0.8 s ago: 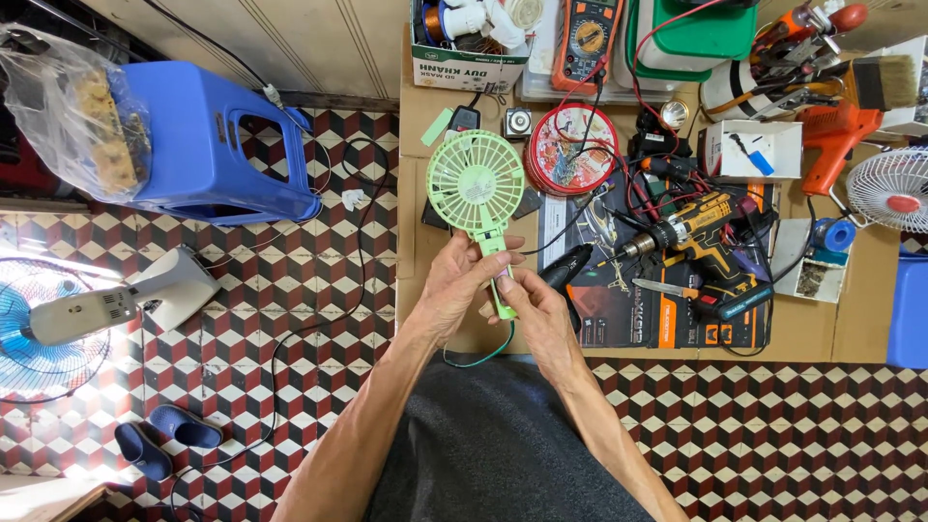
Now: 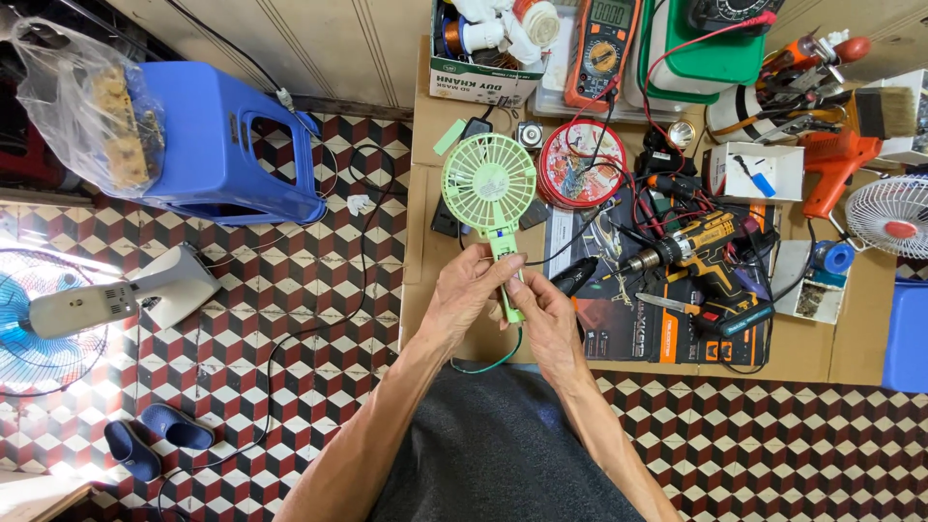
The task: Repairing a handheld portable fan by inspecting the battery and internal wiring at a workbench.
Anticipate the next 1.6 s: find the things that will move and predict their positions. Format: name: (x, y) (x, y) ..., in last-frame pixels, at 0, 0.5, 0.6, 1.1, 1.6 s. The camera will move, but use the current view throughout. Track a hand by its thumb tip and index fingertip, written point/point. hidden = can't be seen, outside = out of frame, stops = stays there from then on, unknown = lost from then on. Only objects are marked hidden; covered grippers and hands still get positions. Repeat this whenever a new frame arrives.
light green handheld fan: (492, 209) (483, 209) (469, 207) (485, 201) (491, 199)
left hand: (514, 260)/(513, 254) (509, 258)/(494, 242) (511, 254)/(504, 239) (507, 255)/(502, 225) (512, 261)/(500, 237)
right hand: (514, 280)/(495, 283) (512, 281)/(529, 258) (510, 283)/(530, 253) (496, 300)/(512, 267) (493, 296)/(512, 265)

